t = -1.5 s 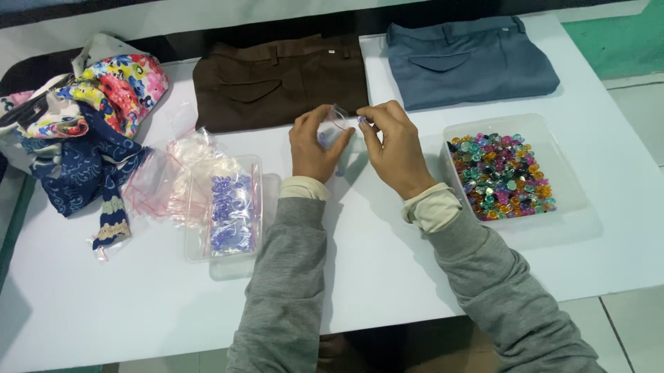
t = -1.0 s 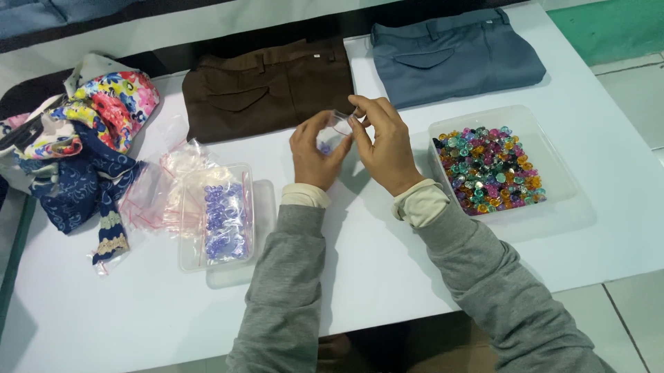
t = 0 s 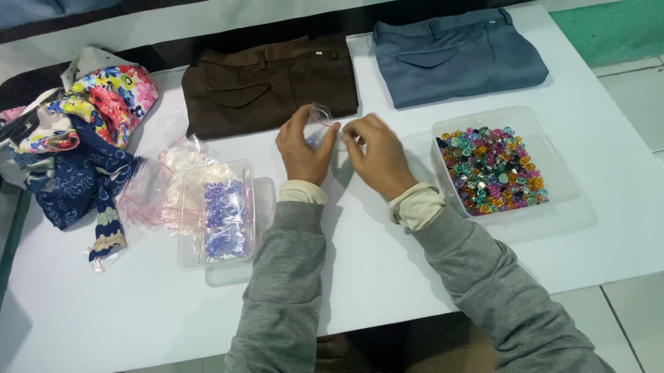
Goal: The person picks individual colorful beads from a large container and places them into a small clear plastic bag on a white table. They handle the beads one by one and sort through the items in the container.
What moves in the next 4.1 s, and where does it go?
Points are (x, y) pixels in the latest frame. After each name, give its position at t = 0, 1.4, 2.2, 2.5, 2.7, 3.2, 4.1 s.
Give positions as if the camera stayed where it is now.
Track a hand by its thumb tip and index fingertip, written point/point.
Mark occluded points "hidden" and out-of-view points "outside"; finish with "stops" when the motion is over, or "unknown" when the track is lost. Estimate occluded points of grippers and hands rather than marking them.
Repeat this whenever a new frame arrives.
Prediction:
small clear zip bag of purple beads: (319, 125) (337, 145) (345, 150) (345, 150) (349, 143) (349, 144) (343, 143)
left hand: (339, 126)/(311, 107) (328, 146)/(334, 143) (330, 147)/(328, 148) (330, 148)/(327, 148) (329, 145)/(326, 145) (329, 148)/(325, 147) (324, 146)/(324, 143)
right hand: (345, 137)/(343, 132) (350, 157)/(340, 127) (359, 157)/(354, 152) (364, 149)/(358, 146) (366, 146)/(366, 140) (370, 136)/(360, 130) (362, 153)/(353, 143)

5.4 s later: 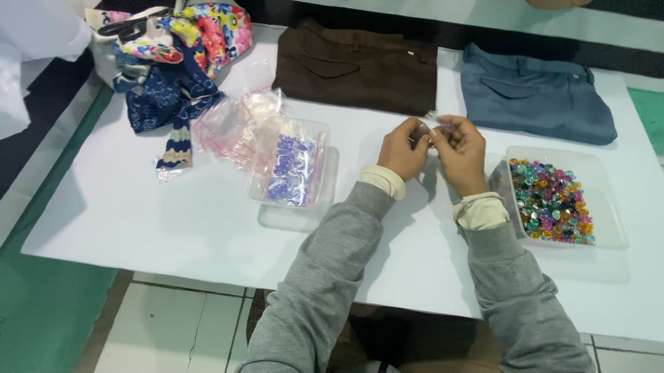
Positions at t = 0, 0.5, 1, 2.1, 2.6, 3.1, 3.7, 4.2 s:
small clear zip bag of purple beads: (428, 126) (381, 146) (301, 115) (296, 118) (298, 113) (298, 133) (297, 139) (302, 150)
left hand: (427, 138)/(427, 131) (386, 153)/(380, 127) (288, 117)/(288, 116) (278, 120)/(277, 103) (283, 104)/(287, 97) (279, 129)/(276, 136) (279, 137)/(275, 142) (289, 136)/(278, 140)
right hand: (432, 129)/(438, 117) (391, 126)/(392, 118) (306, 128)/(307, 111) (311, 123)/(311, 111) (303, 130)/(291, 97) (317, 122)/(310, 118) (311, 131)/(302, 109) (311, 140)/(311, 138)

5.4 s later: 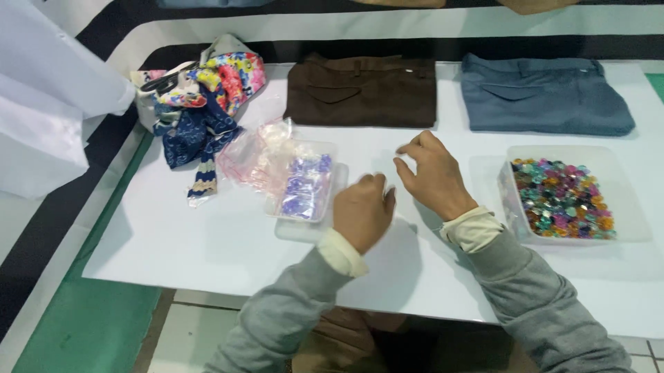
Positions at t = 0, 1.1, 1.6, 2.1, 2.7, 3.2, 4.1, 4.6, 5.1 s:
left hand: (391, 191)/(381, 191) (524, 193)/(530, 191) (519, 183)/(529, 182) (517, 202)/(506, 202) (539, 183)/(541, 175) (533, 174)/(536, 161) (509, 189)/(514, 184) (519, 174)/(524, 177) (529, 171)/(530, 164)
right hand: (398, 161)/(399, 157) (590, 174)/(570, 167) (632, 168)/(612, 161) (571, 178)/(565, 177) (608, 175)/(570, 165) (594, 182)/(573, 183) (559, 192)/(552, 184) (538, 204)/(546, 186) (534, 204)/(535, 195)

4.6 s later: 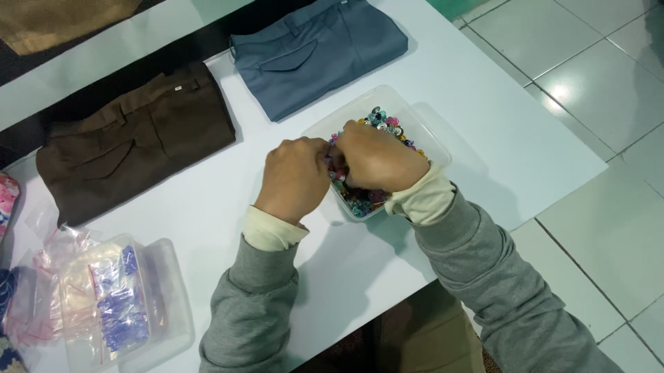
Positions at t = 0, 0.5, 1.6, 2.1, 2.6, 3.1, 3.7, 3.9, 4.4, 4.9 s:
left hand: (317, 159)/(328, 154) (324, 151)/(322, 143) (332, 157)/(335, 150) (343, 169)/(343, 155) (330, 156)/(333, 150) (337, 150)/(338, 148) (325, 144)/(331, 143) (327, 142)/(329, 141) (329, 144)/(334, 146) (337, 149)/(341, 140)
right hand: (352, 176)/(352, 152) (345, 182)/(347, 167) (367, 166)/(358, 155) (379, 148)/(380, 150) (367, 159)/(364, 148) (361, 171)/(364, 166) (339, 185)/(345, 173) (349, 175)/(351, 173) (357, 160)/(354, 155) (347, 130)/(346, 130)

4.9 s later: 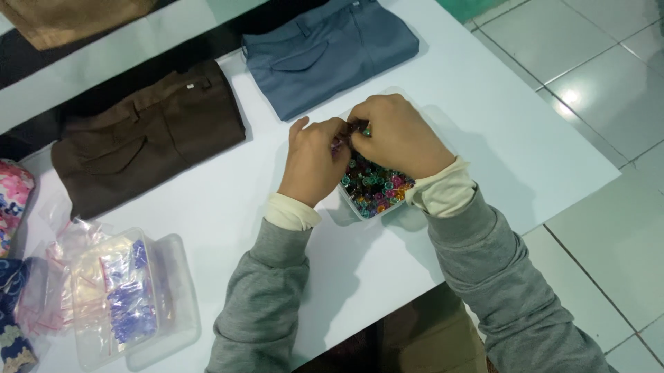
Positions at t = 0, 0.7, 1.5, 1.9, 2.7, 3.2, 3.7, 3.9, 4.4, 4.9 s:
small purple bead: hidden (260, 179) (232, 187) (234, 183) (237, 188) (237, 195) stops
left hand: (343, 148)/(346, 139) (257, 183)/(261, 174) (232, 198)/(230, 183) (225, 192)/(228, 184) (227, 190)/(230, 189) (228, 199)/(229, 194) (244, 243)/(231, 224) (269, 268)/(247, 240) (333, 333)/(310, 292) (378, 195)/(376, 174)
right hand: (353, 129)/(351, 129) (255, 196)/(237, 189) (239, 190)/(236, 184) (241, 188)/(238, 182) (241, 193)/(237, 185) (248, 201)/(241, 183) (270, 226)/(258, 189) (267, 263)/(265, 223) (347, 335)/(339, 280) (444, 205)/(438, 183)

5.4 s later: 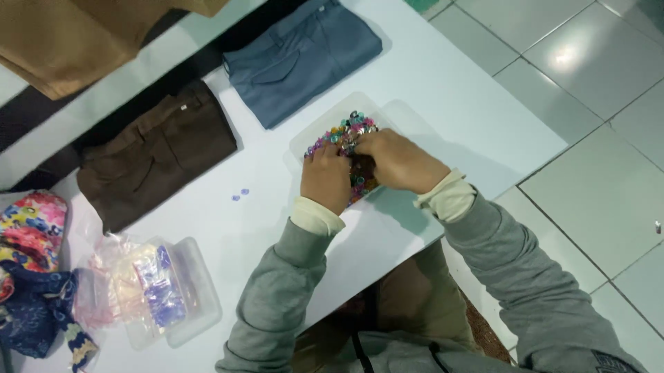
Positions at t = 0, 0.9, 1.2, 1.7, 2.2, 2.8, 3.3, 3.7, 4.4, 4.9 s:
left hand: (341, 171)/(344, 169) (330, 177)/(326, 158) (327, 165)/(322, 155) (326, 155)/(324, 144) (332, 149)/(327, 137) (309, 140)/(309, 135) (320, 178)/(317, 171) (301, 159)/(301, 157) (312, 164)/(315, 162) (311, 163)/(314, 161)
right hand: (377, 165)/(356, 151) (359, 165)/(344, 155) (348, 142)/(339, 138) (346, 128)/(338, 124) (344, 131)/(336, 126) (335, 149)/(325, 133) (372, 165)/(354, 172) (341, 169)/(324, 172) (342, 155)/(334, 146) (345, 133)/(338, 128)

